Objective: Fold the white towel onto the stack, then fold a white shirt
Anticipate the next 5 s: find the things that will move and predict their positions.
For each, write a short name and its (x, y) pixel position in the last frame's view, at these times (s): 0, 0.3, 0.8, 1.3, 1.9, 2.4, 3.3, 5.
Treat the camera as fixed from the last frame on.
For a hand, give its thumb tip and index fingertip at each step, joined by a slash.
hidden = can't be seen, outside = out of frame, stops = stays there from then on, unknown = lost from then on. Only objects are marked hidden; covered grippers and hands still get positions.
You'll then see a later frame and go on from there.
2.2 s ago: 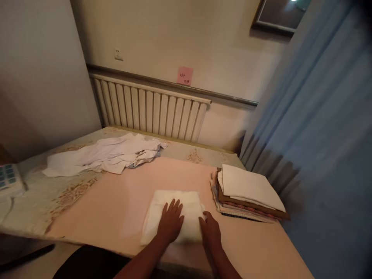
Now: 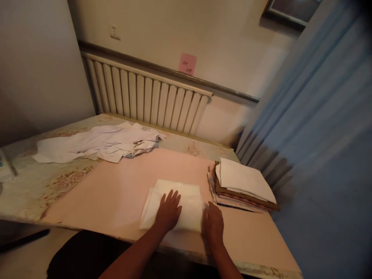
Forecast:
folded white towel: (174, 205) (174, 205) (174, 205) (174, 205) (174, 205) (174, 205) (177, 207) (228, 174)
left hand: (179, 206)/(181, 196) (178, 207)/(182, 195) (176, 207)/(181, 196) (177, 208)/(181, 196) (174, 206)/(176, 196) (163, 205)/(165, 193) (156, 203)/(154, 191) (211, 168)/(209, 162)
right hand: (206, 209)/(207, 202) (180, 205)/(180, 193) (174, 205)/(172, 195) (177, 203)/(175, 194) (181, 209)/(179, 200) (182, 210)/(182, 201) (198, 214)/(200, 205) (253, 174)/(248, 170)

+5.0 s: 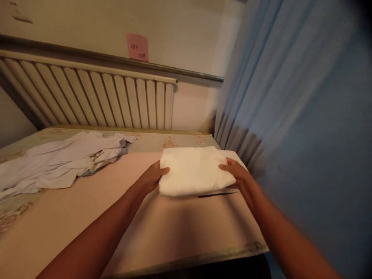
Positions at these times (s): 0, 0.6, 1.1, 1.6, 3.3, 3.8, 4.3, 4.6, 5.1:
folded white towel: (196, 170) (225, 149) (220, 162) hidden (212, 162) (212, 162) (212, 162) (212, 162) hidden
left hand: (173, 171)/(174, 161) (209, 149)/(208, 143) (205, 161)/(203, 160) unknown
right hand: (222, 163)/(219, 159) (244, 150)/(243, 148) (238, 163)/(236, 160) unknown

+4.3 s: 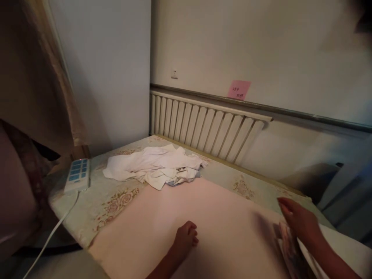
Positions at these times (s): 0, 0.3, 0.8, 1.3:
right hand: (281, 203)/(276, 198) (217, 183)/(215, 182) (195, 170)/(194, 162) (194, 160)/(194, 161)

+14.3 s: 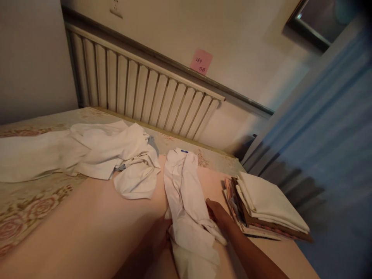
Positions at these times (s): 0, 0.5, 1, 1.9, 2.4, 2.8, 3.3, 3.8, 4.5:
left hand: (180, 220)/(182, 218) (178, 219)/(181, 219) (165, 214)/(165, 205) (165, 218)/(169, 212) (153, 205)/(155, 201) (156, 202)/(157, 202) (156, 208)/(157, 202) stops
right hand: (207, 198)/(208, 211) (215, 226)/(212, 233) (230, 233)/(228, 235) stops

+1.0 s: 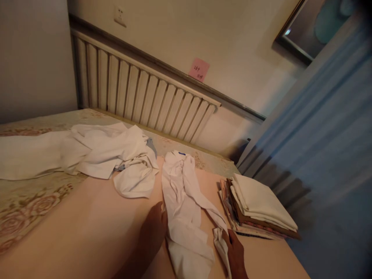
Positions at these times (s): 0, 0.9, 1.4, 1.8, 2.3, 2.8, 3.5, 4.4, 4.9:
left hand: (163, 212)/(163, 204) (162, 216)/(166, 210) (152, 203)/(153, 199) (154, 200)/(155, 201) (154, 207)/(155, 201) stops

